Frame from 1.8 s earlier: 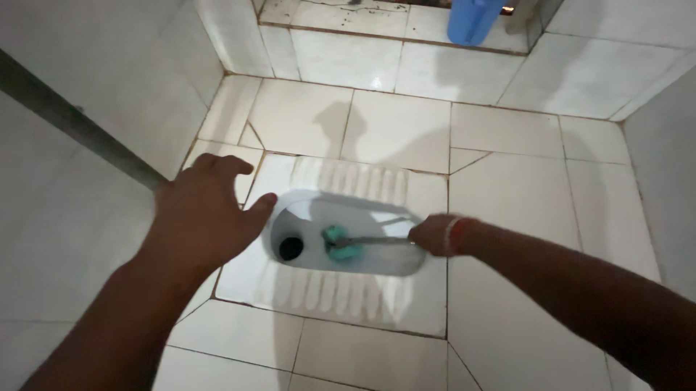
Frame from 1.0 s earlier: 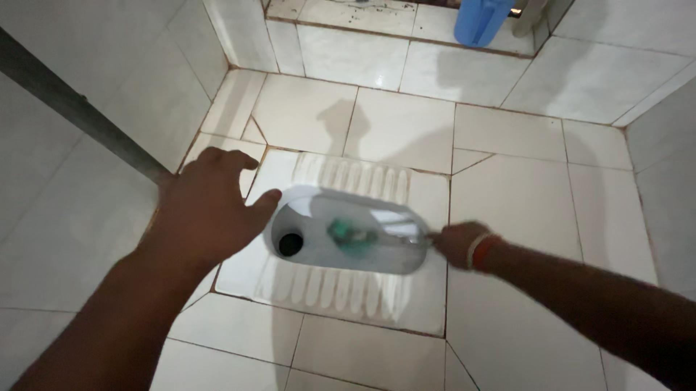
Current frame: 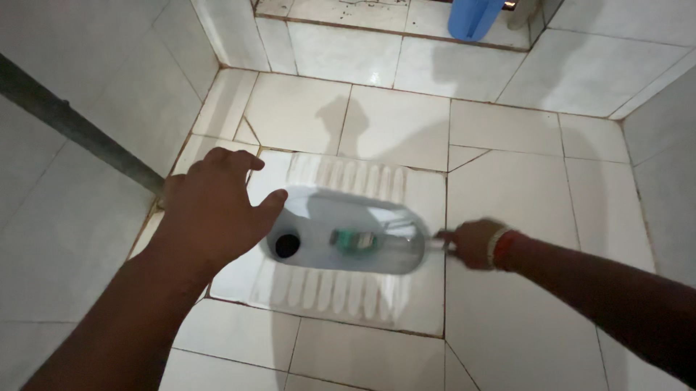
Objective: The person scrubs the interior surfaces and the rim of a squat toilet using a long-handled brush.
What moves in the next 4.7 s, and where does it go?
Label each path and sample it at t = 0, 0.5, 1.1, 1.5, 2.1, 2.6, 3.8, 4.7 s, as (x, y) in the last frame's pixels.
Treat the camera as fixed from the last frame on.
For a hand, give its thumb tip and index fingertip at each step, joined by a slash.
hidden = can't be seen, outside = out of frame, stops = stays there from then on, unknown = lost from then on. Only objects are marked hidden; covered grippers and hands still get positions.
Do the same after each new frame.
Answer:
long-handled toilet brush with green bristles: (397, 242) (392, 255) (419, 232) (417, 240) (379, 263) (415, 244) (380, 248) (399, 226)
right hand: (450, 257)/(438, 240) (453, 269)/(443, 252) (469, 255)/(497, 261) (460, 257)/(490, 264) (429, 279)/(447, 275) (471, 253)/(462, 238) (439, 251)/(427, 243) (460, 241)/(451, 229)

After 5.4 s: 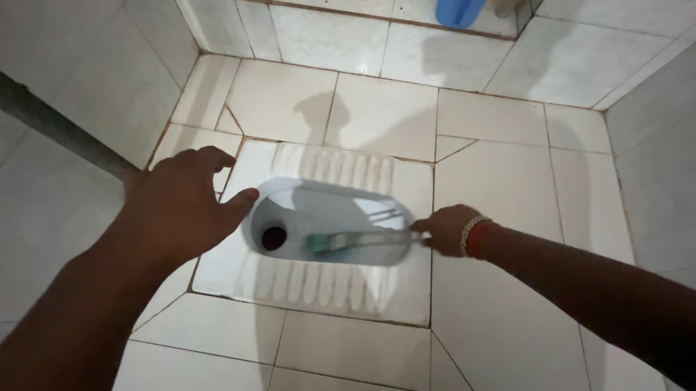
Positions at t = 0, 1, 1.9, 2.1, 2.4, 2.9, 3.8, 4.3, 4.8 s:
long-handled toilet brush with green bristles: (368, 239) (364, 246) (402, 237) (393, 230) (397, 252) (420, 237) (389, 265) (364, 252) (350, 259)
left hand: (256, 199)/(227, 165) (261, 197)/(230, 164) (262, 204)/(232, 167) (262, 206)/(231, 172) (264, 206)/(234, 170) (259, 208)/(232, 176) (273, 207)/(249, 178) (263, 198)/(228, 169) (268, 207)/(230, 177)
right hand: (427, 244)/(417, 231) (432, 255)/(422, 242) (451, 251)/(443, 235) (445, 247)/(440, 231) (443, 262)/(448, 253) (472, 255)/(488, 251) (372, 286)/(359, 296) (344, 266)/(316, 281) (333, 272)/(320, 289)

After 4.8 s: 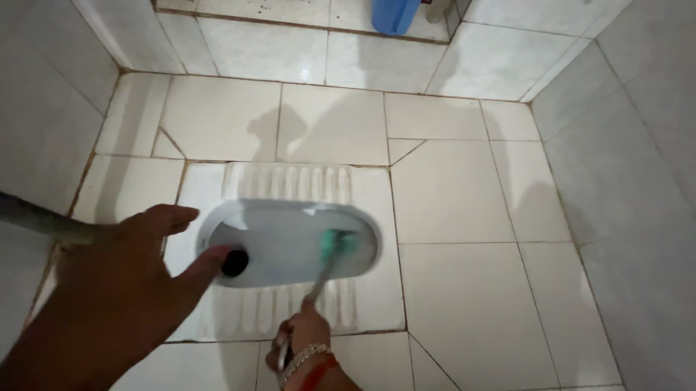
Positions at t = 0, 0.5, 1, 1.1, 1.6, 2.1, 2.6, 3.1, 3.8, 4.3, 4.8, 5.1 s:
long-handled toilet brush with green bristles: (319, 285) (315, 284) (323, 281) (314, 277) (381, 256) (388, 260) (388, 255) (384, 247) (372, 233) (371, 246) (354, 256) (356, 246)
left hand: (225, 261)/(175, 233) (238, 255)/(199, 223) (239, 253)/(202, 219) (233, 258)/(196, 229) (241, 249)/(207, 219) (234, 257)/(193, 227) (234, 253)/(198, 222) (232, 253)/(198, 221) (236, 250)/(202, 219) (238, 254)/(201, 223) (231, 251)/(194, 222) (228, 253)/(191, 219)
right hand: (303, 301)/(292, 323) (310, 293)/(297, 306) (307, 298)/(297, 311) (301, 291)/(291, 312) (430, 273)/(417, 249) (433, 273)/(428, 255) (439, 274)/(443, 268) (448, 238)/(439, 231) (414, 226)/(419, 225) (422, 241)/(423, 240) (399, 262)/(398, 255) (399, 245)/(400, 242)

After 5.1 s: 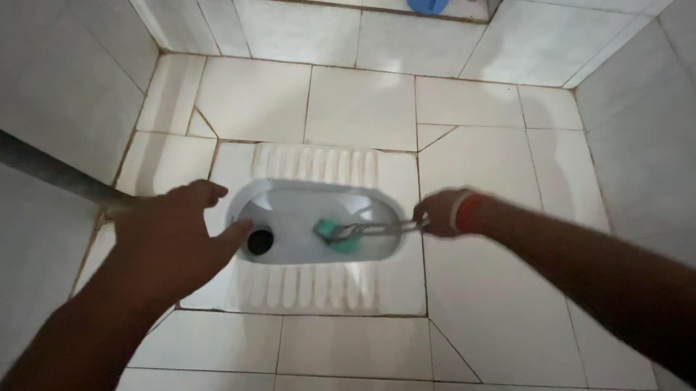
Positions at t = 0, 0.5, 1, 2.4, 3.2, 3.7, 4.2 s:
long-handled toilet brush with green bristles: (376, 229) (365, 224) (362, 246) (321, 241) (302, 213) (299, 213) (324, 212)
left hand: (249, 229)/(214, 194) (240, 225)/(206, 190) (245, 221)/(212, 189) (225, 230)/(192, 199) (212, 239)/(181, 208) stops
right hand: (421, 230)/(421, 227) (423, 241)/(406, 226) (415, 254)/(403, 232) (363, 239)/(379, 236) (346, 220)/(355, 221) (362, 229)/(361, 227) (377, 219)/(383, 217)

